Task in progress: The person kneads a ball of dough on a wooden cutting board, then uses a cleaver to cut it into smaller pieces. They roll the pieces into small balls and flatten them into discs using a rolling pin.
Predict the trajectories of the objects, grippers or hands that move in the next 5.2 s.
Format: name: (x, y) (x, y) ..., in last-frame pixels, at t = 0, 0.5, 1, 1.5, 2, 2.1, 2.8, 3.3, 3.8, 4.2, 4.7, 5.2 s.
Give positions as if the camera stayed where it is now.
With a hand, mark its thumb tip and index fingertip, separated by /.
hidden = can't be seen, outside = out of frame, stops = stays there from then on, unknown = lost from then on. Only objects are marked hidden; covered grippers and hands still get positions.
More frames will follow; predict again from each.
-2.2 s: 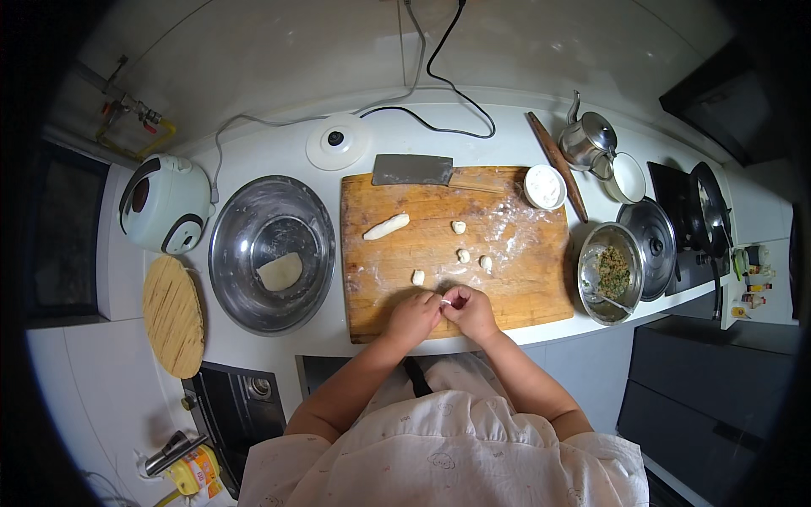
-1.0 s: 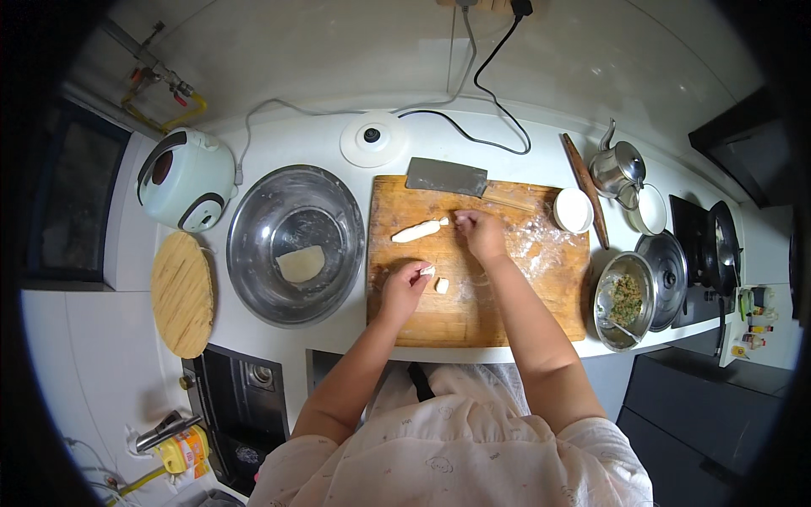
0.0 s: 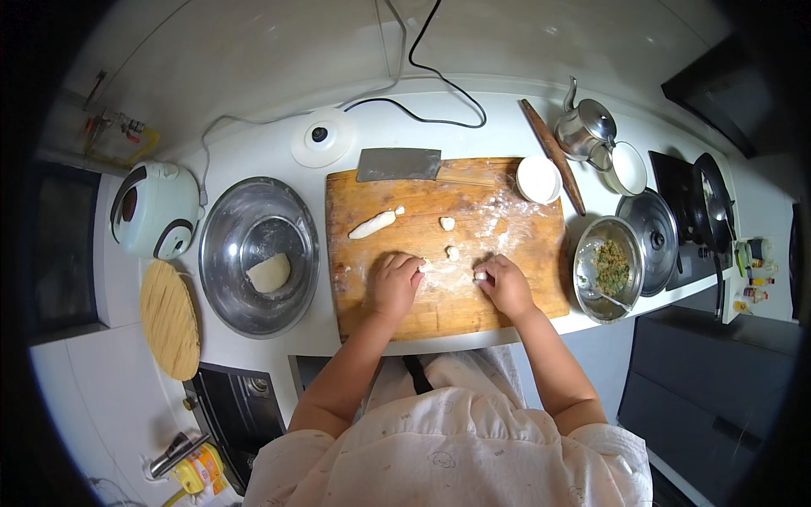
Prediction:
wooden rolling pin: (554, 155) (554, 155) (545, 142) (557, 130) (564, 120) (559, 133) (501, 223) (518, 230) (512, 247) (502, 258) (438, 230) (481, 226)
small dough piece: (422, 267) (437, 272) (429, 292) hidden hidden hidden (401, 271) (401, 271) (401, 271) (401, 271) (429, 294) (448, 285)
small dough piece: (405, 277) (405, 277) (405, 277) (405, 277) (405, 277) (405, 277) (403, 272) (402, 269) (439, 263) stops
left hand: (423, 274)/(422, 263) (440, 285)/(442, 274) (436, 292)/(431, 269) (453, 274)/(443, 245) (458, 268)/(440, 237) (457, 267)/(438, 236) (396, 269)/(370, 245) (407, 276)/(399, 266) (402, 253)/(402, 258) (390, 228)/(400, 217) (412, 245)/(432, 228) (438, 283)/(445, 270)
right hand: (482, 282)/(480, 270) (538, 248)/(540, 233) (564, 189)/(565, 167) (577, 183)/(580, 156) (575, 195)/(585, 161) (569, 210)/(579, 174) (526, 285)/(527, 255) (532, 291)/(538, 263) (514, 310)/(524, 283) (499, 321)/(514, 295) (428, 306)/(459, 273) (457, 290)/(478, 267)

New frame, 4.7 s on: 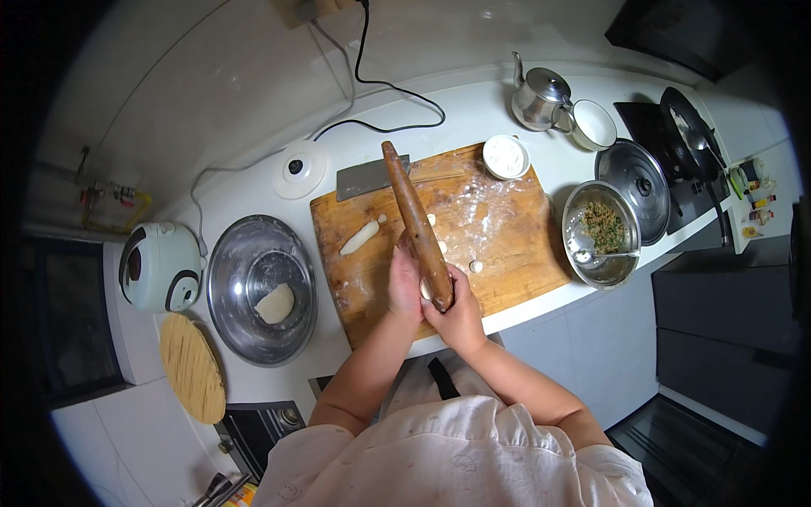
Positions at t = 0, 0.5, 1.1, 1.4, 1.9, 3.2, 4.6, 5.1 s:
wooden rolling pin: (417, 226) (460, 214) (507, 232) (508, 234) (511, 238) (505, 242) (512, 244) (512, 239)
small dough piece: (424, 290) (443, 279) (435, 283) stops
small dough piece: (430, 259) (430, 259) (430, 259) (429, 260) (429, 260) hidden (413, 262) (413, 262)
left hand: (396, 247)/(414, 228) (433, 278)/(437, 265) (434, 292)/(434, 286) (434, 271)/(428, 255) (425, 266)/(424, 251) (441, 247)/(422, 212) (468, 239)/(469, 209) (437, 234)/(435, 221)
right hand: (425, 301)/(447, 263) (452, 281)/(467, 255) (494, 291)/(512, 271) (497, 294)/(515, 273) (502, 298)/(520, 277) (502, 299)/(519, 277) (507, 303)/(525, 280) (507, 299)/(525, 276)

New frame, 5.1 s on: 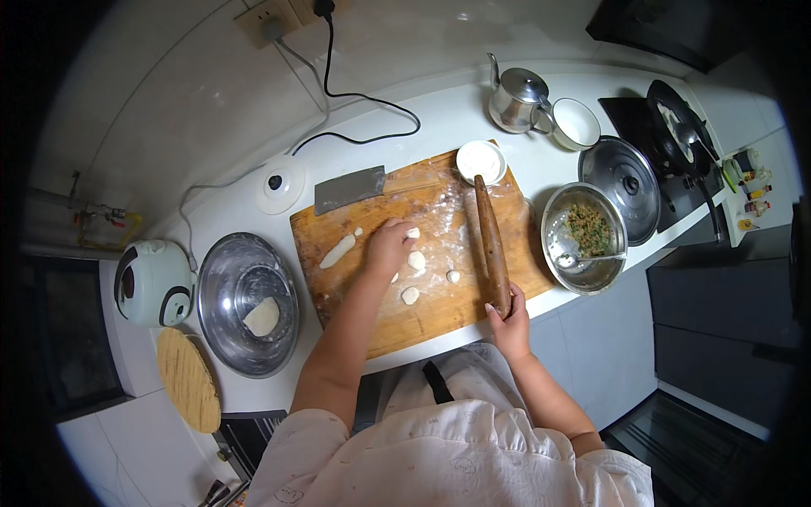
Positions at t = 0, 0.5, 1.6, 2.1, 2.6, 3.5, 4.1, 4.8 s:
wooden rolling pin: (492, 246) (500, 247) (499, 238) (483, 236) (486, 239) (456, 228) (418, 264) (413, 285)
small dough piece: (409, 295) (409, 295) (409, 295) (409, 295) (406, 287) (401, 272) (420, 295) (420, 295)
small dough piece: (394, 276) (394, 276) (394, 276) (394, 276) (391, 267) (385, 251) stops
small dough piece: (417, 260) (417, 260) (417, 260) (417, 260) (414, 256) (399, 255) stops
left hand: (417, 243)/(414, 230) (455, 230)/(449, 203) (481, 287)/(473, 251) (472, 276)/(458, 247) (442, 262)/(422, 237) (399, 278)/(391, 274) (393, 326)/(387, 309) (394, 291)/(369, 267)
right hand: (488, 306)/(506, 283) (495, 307)/(513, 284) (508, 298)/(519, 271) (504, 295)/(510, 264) (511, 295)/(515, 265) (490, 276)/(493, 256) (472, 283)/(464, 261) (437, 274)/(425, 238)

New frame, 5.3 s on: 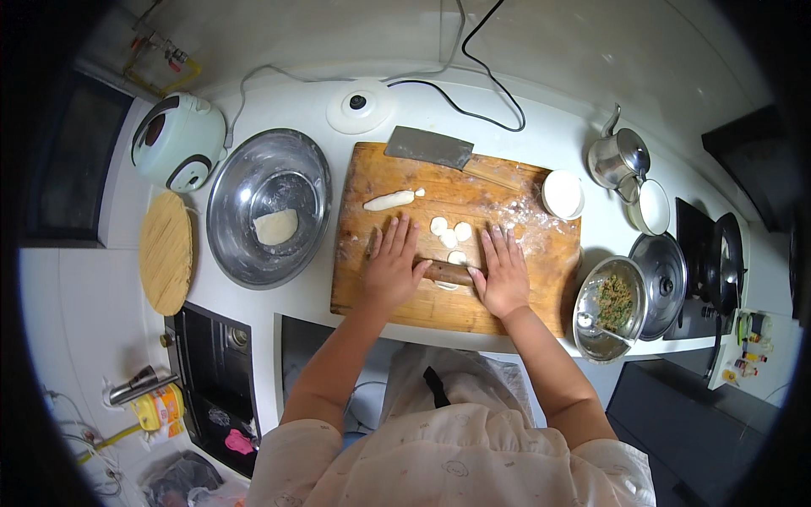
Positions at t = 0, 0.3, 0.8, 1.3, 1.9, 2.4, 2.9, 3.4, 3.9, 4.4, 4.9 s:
wooden rolling pin: (445, 271) (441, 295) (438, 319) (450, 327) (454, 330) (454, 288) (449, 288) (448, 288) (448, 311) (453, 314) (444, 273)
small dough piece: (446, 283) (446, 283) (428, 262) hidden hidden (455, 277) (455, 277) (456, 273) (429, 258) (448, 279) (447, 272)
small dough piece: (457, 257) (457, 257) (457, 257) (488, 235) stops
left hand: (424, 265)/(414, 227) (426, 297)/(428, 266) (427, 262)/(425, 257) (479, 250)/(478, 244) (447, 303)/(474, 280) (426, 288)/(433, 252) (425, 287)/(430, 248) (450, 277)/(454, 256) (418, 264)/(425, 253) (439, 291)/(455, 259) (416, 265)/(418, 227)
right hand: (471, 272)/(486, 234) (468, 316)/(476, 283) (469, 330)/(467, 316) (477, 343)/(479, 327) (486, 343)/(485, 328) (474, 303)/(488, 275) (463, 306)/(485, 275) (467, 311)/(480, 285) (474, 331)/(476, 315) (481, 330)/(481, 313) (466, 280)/(480, 252)

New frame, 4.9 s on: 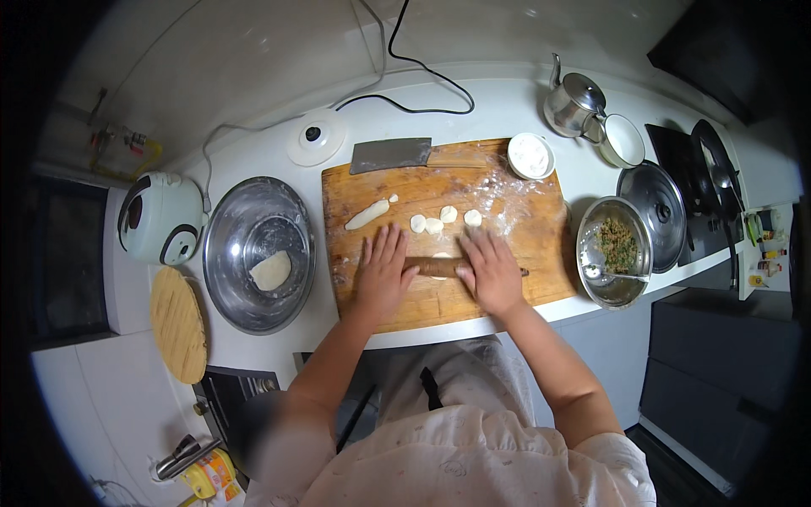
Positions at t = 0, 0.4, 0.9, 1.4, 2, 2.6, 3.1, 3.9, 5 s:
wooden rolling pin: (441, 267) (444, 277) (443, 270) (451, 286) (441, 257) (448, 277) (434, 253) (419, 206) (453, 272)
round bamboo tray: (177, 324) (177, 324) (177, 324) (177, 324) (177, 324) (177, 324) (178, 330) (197, 336) (256, 258)
left hand: (412, 268)/(403, 231) (414, 286)/(399, 249) (419, 281)/(399, 245) (448, 279)/(438, 254) (425, 277)/(397, 247) (322, 334)/(298, 323) (217, 353)/(227, 348) (240, 376)/(238, 369) (441, 307)/(420, 276)
right hand: (464, 268)/(468, 236) (460, 285)/(464, 246) (466, 273)/(467, 233) (478, 295)/(473, 270) (460, 251)/(451, 217) (470, 282)/(456, 246) (475, 261)/(463, 242) (448, 244)/(446, 221) (473, 276)/(460, 256)

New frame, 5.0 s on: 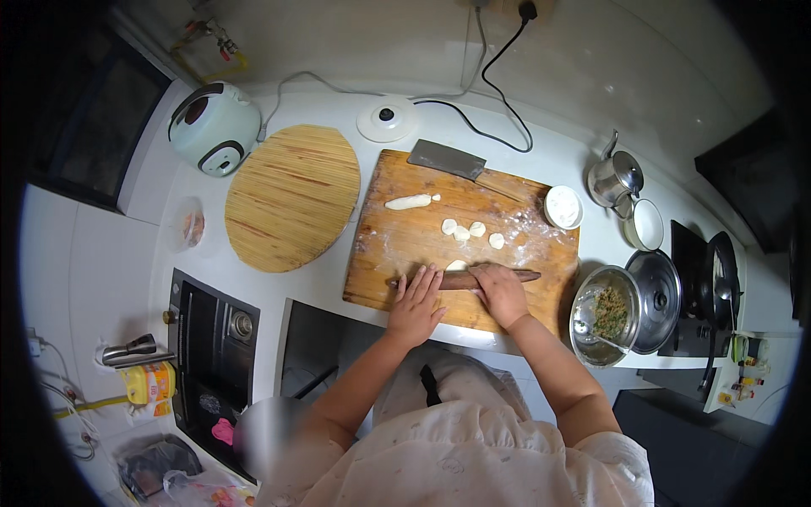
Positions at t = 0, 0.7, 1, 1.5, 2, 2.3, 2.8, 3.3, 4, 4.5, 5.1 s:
wooden rolling pin: (463, 280) (453, 269) (456, 277) (456, 279) (459, 303) (461, 301) (465, 282) (462, 284) (471, 306) (476, 307) (483, 310)
small dough piece: (456, 266) (456, 266) (456, 266) (456, 266) (456, 275) (463, 281) (460, 267) (460, 267) (464, 279) (465, 284) (403, 230)
left hand: (439, 306)/(433, 272) (439, 294)/(419, 259) (439, 307)/(422, 271) (432, 278)/(422, 255) (451, 270)/(446, 264) (458, 274)/(459, 265) (435, 296)/(431, 265) (442, 281)/(432, 256) (454, 271)/(449, 266) (457, 275)/(452, 268) (490, 272)/(496, 244)
right hand: (477, 290)/(473, 268) (463, 275)/(462, 238) (473, 281)/(475, 243) (476, 285)/(481, 252) (484, 315)/(481, 293) (487, 312)/(484, 292) (485, 293)/(482, 266) (478, 299)/(483, 264) (498, 317)/(492, 299) (502, 320)/(497, 300) (506, 321)/(501, 304)

